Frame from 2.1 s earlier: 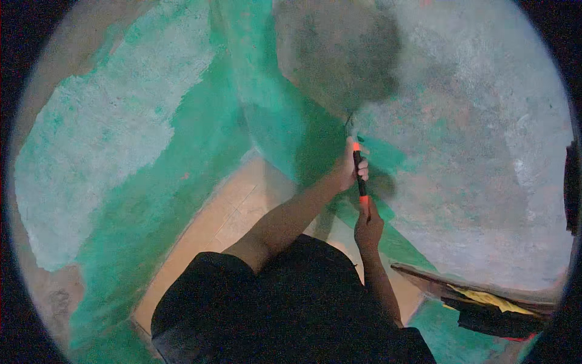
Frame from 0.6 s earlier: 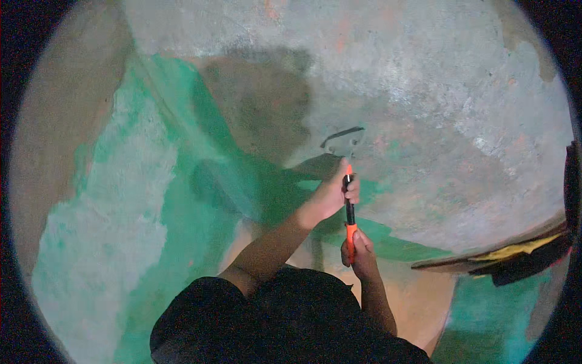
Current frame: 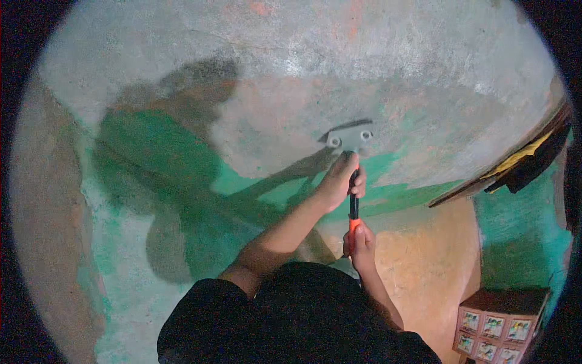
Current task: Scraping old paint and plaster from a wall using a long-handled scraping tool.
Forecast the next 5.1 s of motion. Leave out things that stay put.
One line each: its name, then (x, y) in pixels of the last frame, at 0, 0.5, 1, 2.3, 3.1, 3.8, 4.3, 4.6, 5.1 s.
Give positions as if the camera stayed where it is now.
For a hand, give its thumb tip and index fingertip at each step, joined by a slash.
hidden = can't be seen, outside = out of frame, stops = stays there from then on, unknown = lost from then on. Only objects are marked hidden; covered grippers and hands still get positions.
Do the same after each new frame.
left hand: (355, 157)/(357, 169) (358, 156)/(357, 172) (358, 159)/(356, 175) (361, 163)/(362, 173) (365, 157)/(360, 168) (373, 147)/(365, 159) (365, 153)/(360, 169) (366, 150)/(362, 166) (361, 155)/(359, 168)

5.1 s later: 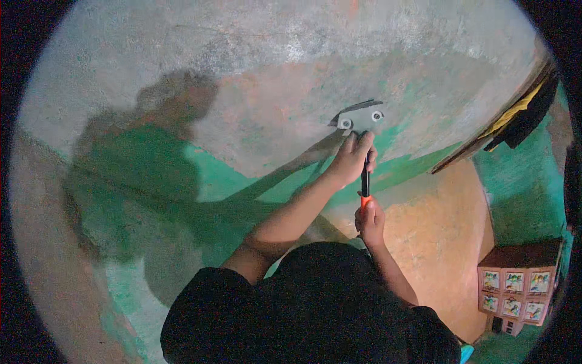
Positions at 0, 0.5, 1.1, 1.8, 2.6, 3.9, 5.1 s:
orange and black long-handled scraper: (366, 168) (358, 160) (351, 158) (351, 155) (352, 154) (338, 173) (343, 179)
left hand: (373, 133)/(371, 146) (358, 121)/(362, 152) (342, 105)/(352, 143) (340, 104)/(351, 144) (346, 105)/(353, 141) (323, 129)/(338, 159) (330, 134)/(343, 166)
right hand: (370, 200)/(360, 193) (365, 198)/(352, 195) (362, 194)/(353, 181) (355, 204)/(345, 196) (354, 201)/(347, 194) (348, 207)/(344, 199) (349, 209)/(346, 201)

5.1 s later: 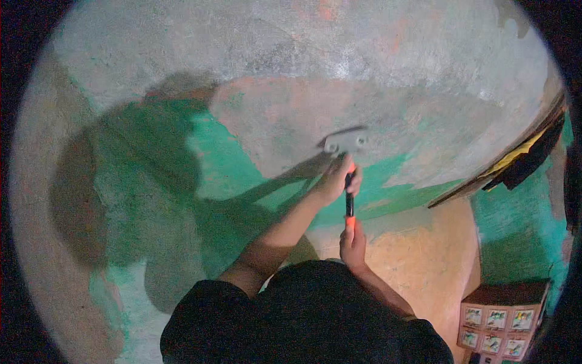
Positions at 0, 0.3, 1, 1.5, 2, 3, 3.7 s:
orange and black long-handled scraper: (349, 194) (354, 176) (358, 178) (356, 182) (352, 197) (352, 206) (399, 193)
left hand: (346, 150)/(351, 181) (353, 132)/(356, 169) (357, 135)/(358, 171) (356, 138)/(358, 173) (353, 156)/(356, 185) (343, 174)/(359, 186) (389, 157)/(402, 173)
right hand: (350, 223)/(347, 215) (351, 218)/(346, 213) (352, 219)/(348, 212) (352, 218)/(346, 213) (352, 226)/(349, 224) (359, 233)/(355, 230) (407, 226)/(399, 215)

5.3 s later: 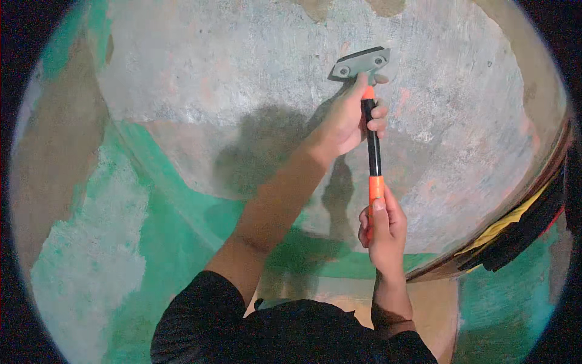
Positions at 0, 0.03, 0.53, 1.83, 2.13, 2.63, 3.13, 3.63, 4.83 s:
orange and black long-handled scraper: (373, 144) (372, 144) (372, 134) (363, 110) (360, 110) (346, 116) (338, 114) (322, 96) (326, 204)
left hand: (361, 74)/(387, 84) (360, 74)/(387, 84) (360, 63)/(387, 73) (351, 35)/(379, 46) (347, 35)/(375, 46) (334, 43)/(362, 53) (324, 36)/(357, 49) (312, 25)/(343, 40) (333, 156)/(336, 170)
right hand: (377, 199)/(376, 180) (377, 199)/(376, 180) (375, 192)/(376, 171) (366, 165)/(365, 145) (365, 164)/(362, 145) (350, 170)/(350, 150) (338, 166)/(344, 146) (322, 155)/(332, 137) (318, 249)/(323, 234)

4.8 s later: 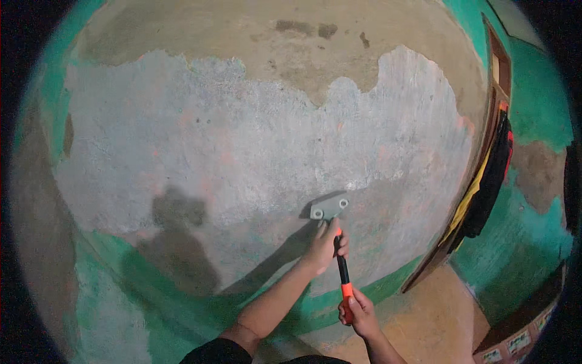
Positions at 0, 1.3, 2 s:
orange and black long-handled scraper: (342, 260) (403, 166) (406, 167)
left hand: (336, 220)/(341, 231) (396, 112)/(404, 122) (401, 109)/(409, 119)
right hand: (351, 298)/(344, 285) (417, 204)/(406, 193) (420, 203)/(411, 191)

